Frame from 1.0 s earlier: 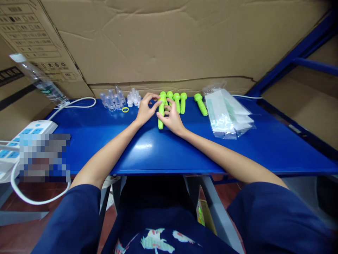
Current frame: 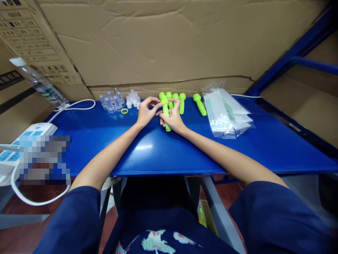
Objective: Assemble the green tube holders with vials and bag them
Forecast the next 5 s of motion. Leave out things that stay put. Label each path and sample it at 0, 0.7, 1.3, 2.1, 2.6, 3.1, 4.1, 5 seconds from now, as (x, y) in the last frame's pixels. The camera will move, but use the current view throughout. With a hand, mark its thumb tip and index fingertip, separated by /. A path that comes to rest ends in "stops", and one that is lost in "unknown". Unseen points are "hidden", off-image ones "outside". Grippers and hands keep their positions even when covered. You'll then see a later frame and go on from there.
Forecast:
green tube holder: (166, 115) (167, 114) (170, 107) (185, 97) (188, 101) (187, 102) (190, 103) (190, 103)
green tube holder: (200, 104) (200, 104) (200, 104) (200, 104) (200, 104) (200, 104) (197, 105) (183, 98)
yellow-green ring: (125, 111) (125, 111) (125, 111) hidden hidden hidden (150, 115) hidden
left hand: (164, 103)/(160, 102) (163, 103)/(161, 104) (144, 91)/(143, 93) (132, 98)/(130, 103) (133, 108)/(131, 106) (131, 110)/(130, 105) (150, 112)/(149, 110) (151, 110)/(151, 111)
right hand: (156, 113)/(166, 105) (158, 106)/(166, 101) (164, 101)/(164, 99) (179, 96)/(184, 86) (184, 101)/(186, 89) (184, 104)/(184, 95) (193, 108)/(196, 98) (176, 99)/(180, 87)

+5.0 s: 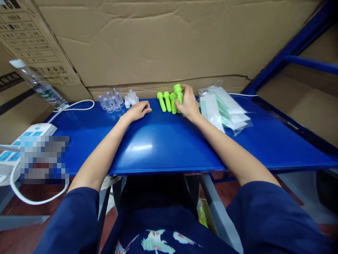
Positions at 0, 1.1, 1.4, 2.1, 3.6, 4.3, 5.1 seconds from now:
green tube holder: (180, 97) (160, 110) (161, 108) (165, 113) (166, 113) stops
yellow-green ring: hidden (152, 104) (155, 103) (157, 103) (159, 103) (159, 103) (162, 101)
left hand: (149, 110)/(149, 111) (150, 101)/(154, 102) (154, 99)/(159, 104) (159, 102)/(161, 100) (166, 111)/(163, 99) (166, 108)/(164, 100) (167, 102)/(163, 94)
right hand: (174, 98)/(178, 86) (158, 115)/(154, 104) (160, 113)/(157, 103) (157, 111)/(159, 100) (161, 114)/(156, 97) (158, 110)/(159, 100) (160, 106)/(161, 92)

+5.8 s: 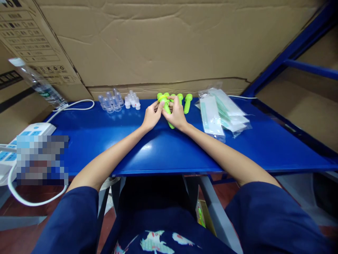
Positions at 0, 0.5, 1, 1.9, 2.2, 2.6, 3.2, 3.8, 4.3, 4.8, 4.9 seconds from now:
left hand: (164, 99)/(167, 104) (163, 101)/(166, 107) (165, 100)/(166, 108) (163, 101)/(160, 101) (165, 103)/(161, 103) (164, 103)/(161, 105) (158, 105)/(159, 106) (158, 104)/(157, 106) (158, 105)/(161, 105) (161, 103)/(159, 101) (161, 103)/(158, 101)

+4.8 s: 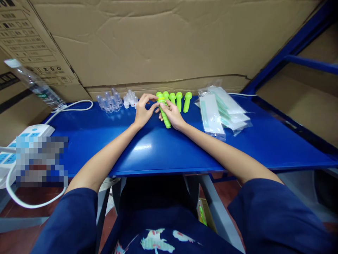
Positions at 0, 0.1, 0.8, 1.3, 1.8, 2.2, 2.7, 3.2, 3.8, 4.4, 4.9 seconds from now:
right hand: (158, 102)/(159, 104) (158, 102)/(158, 105) (155, 102)/(158, 106) (156, 103)/(158, 104) (156, 102)/(159, 101) (156, 101)/(161, 104) (161, 96)/(161, 105) (160, 99)/(162, 107) (160, 97)/(159, 106) (164, 94)/(155, 107) (163, 97)/(154, 106)

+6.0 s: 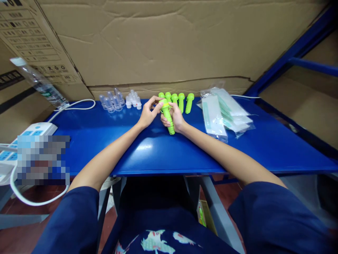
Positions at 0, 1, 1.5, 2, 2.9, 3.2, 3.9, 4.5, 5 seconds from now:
green tube holder: (168, 116) (159, 107) (188, 87) (187, 100) (193, 103) stops
green tube holder: (162, 96) (162, 96) (162, 96) (162, 96) (162, 96) (161, 107) (158, 140) (163, 132) (158, 126)
yellow-green ring: (165, 106) (157, 97) (193, 77) (188, 95) (194, 98) stops
left hand: (164, 103)/(164, 102) (153, 96)/(157, 89) (135, 96)/(135, 89) (141, 99)/(140, 96) (140, 101)/(140, 97) (140, 101)/(139, 97) (140, 101)/(139, 97) (142, 102)/(141, 98) (144, 104)/(142, 99)
right hand: (168, 95)/(158, 109) (153, 117)/(155, 106) (177, 92)/(188, 84) (182, 103)/(189, 95) (167, 107)/(166, 98) (160, 110)/(160, 117) (148, 148)/(146, 135) (159, 140)/(161, 130) (153, 130)/(151, 123)

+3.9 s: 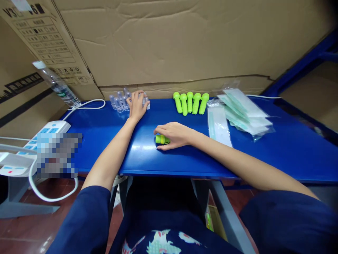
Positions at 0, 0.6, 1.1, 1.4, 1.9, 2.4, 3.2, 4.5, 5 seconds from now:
green tube holder: (167, 140) (172, 133) (168, 127) (168, 123) (169, 110) (170, 111) (169, 115) (166, 110) (168, 108)
small white plastic vial: (148, 106) (148, 106) (148, 106) (152, 104) (155, 99) (158, 102) (162, 98) (164, 97) (170, 95)
left hand: (148, 101)/(148, 97) (151, 102)/(150, 98) (152, 104)/(150, 99) (153, 106)/(152, 99) (152, 92)/(145, 96) (158, 95)/(151, 97) (163, 103)/(161, 97) (160, 111)/(163, 107) (146, 101)/(146, 93)
right hand: (156, 148)/(154, 135) (167, 140)/(170, 130) (161, 130)/(160, 123) (169, 130)/(170, 123) (171, 117)/(172, 114) (171, 116)/(173, 114) (165, 116)/(168, 112) (165, 122)/(164, 117) (172, 114)/(170, 107)

